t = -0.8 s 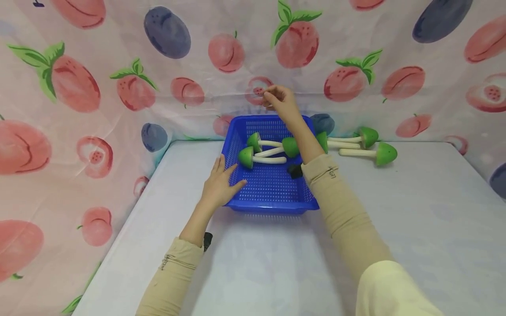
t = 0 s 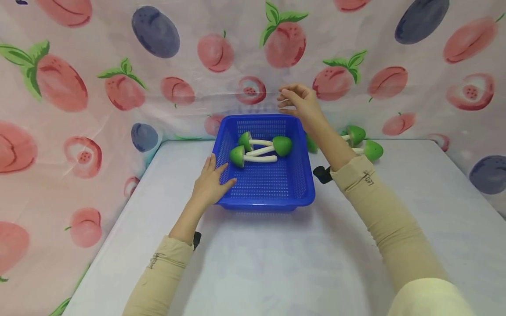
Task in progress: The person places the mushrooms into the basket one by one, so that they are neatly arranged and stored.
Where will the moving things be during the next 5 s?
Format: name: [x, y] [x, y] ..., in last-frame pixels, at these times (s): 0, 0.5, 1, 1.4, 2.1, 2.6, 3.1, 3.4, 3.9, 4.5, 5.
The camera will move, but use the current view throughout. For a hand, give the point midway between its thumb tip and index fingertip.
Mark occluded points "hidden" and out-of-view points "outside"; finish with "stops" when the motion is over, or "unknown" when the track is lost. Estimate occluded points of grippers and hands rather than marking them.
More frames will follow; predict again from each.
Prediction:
green-capped toy mushroom: [366, 151] [366, 151] [366, 151] [366, 151] [360, 151] [358, 150] [356, 151] [356, 150] [358, 151] [358, 147] [352, 140]
right hand: [281, 92] [305, 112] [346, 129] [365, 135] [366, 145] [362, 147] [365, 150] [365, 149] [365, 149] [364, 145] [357, 138]

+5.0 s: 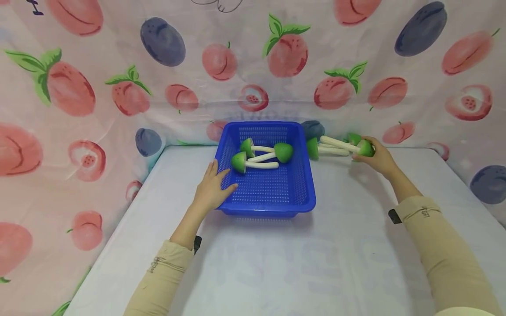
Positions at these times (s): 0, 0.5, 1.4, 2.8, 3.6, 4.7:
green-capped toy mushroom: [353, 147] [343, 138] [312, 139] [273, 156] [270, 165] [270, 168]
right hand: [357, 146] [348, 136] [317, 137] [281, 154] [278, 163] [280, 167]

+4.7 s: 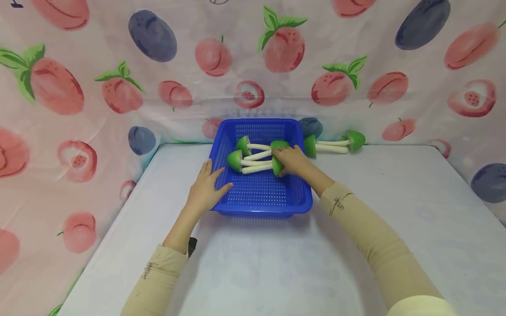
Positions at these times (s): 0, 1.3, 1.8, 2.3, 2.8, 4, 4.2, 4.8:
green-capped toy mushroom: [322, 147] [322, 147] [322, 147] [322, 147] [322, 148] [327, 160] [328, 161] [329, 155]
right hand: [277, 166] [277, 148] [301, 139] [328, 142] [329, 143] [327, 156] stops

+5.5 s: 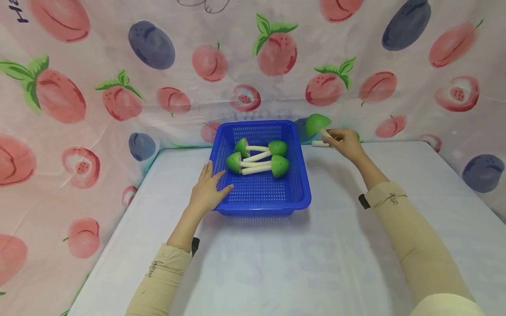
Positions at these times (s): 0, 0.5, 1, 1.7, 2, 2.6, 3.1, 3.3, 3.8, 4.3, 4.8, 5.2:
green-capped toy mushroom: [323, 131] [333, 114] [321, 111] [304, 96] [293, 90] [256, 91] [244, 108] [239, 118] [228, 141] [234, 154] [238, 165] [242, 175]
right hand: [324, 136] [330, 116] [319, 111] [305, 99] [294, 92] [257, 93] [245, 112] [240, 121] [231, 143] [238, 155] [241, 167] [244, 175]

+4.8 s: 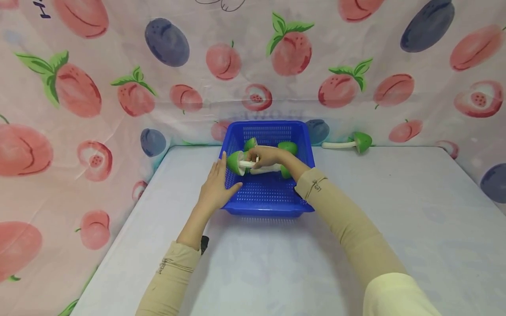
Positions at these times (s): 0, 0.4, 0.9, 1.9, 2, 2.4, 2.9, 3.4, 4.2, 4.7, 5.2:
green-capped toy mushroom: [247, 164] [250, 175] [252, 178] stops
right hand: [250, 167] [253, 174] [256, 179] [259, 169] [259, 168] [262, 163] [279, 150] [306, 140] [356, 134] [365, 137] [362, 141]

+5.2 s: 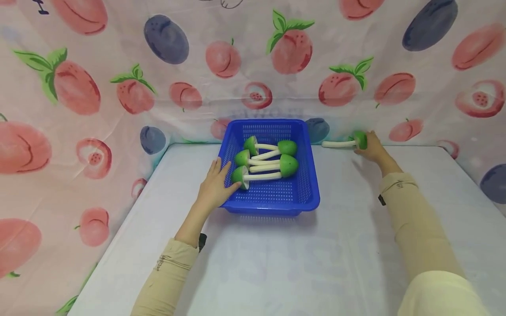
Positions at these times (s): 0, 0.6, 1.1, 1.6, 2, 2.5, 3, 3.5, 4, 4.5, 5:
green-capped toy mushroom: [350, 143] [350, 146] [348, 151] [348, 153] [346, 154] [345, 151] [348, 147] [353, 135] [347, 138] [328, 144] [309, 147]
right hand: [362, 140] [363, 142] [359, 147] [357, 147] [354, 149] [353, 148] [354, 144] [360, 134] [353, 136] [335, 141] [316, 147]

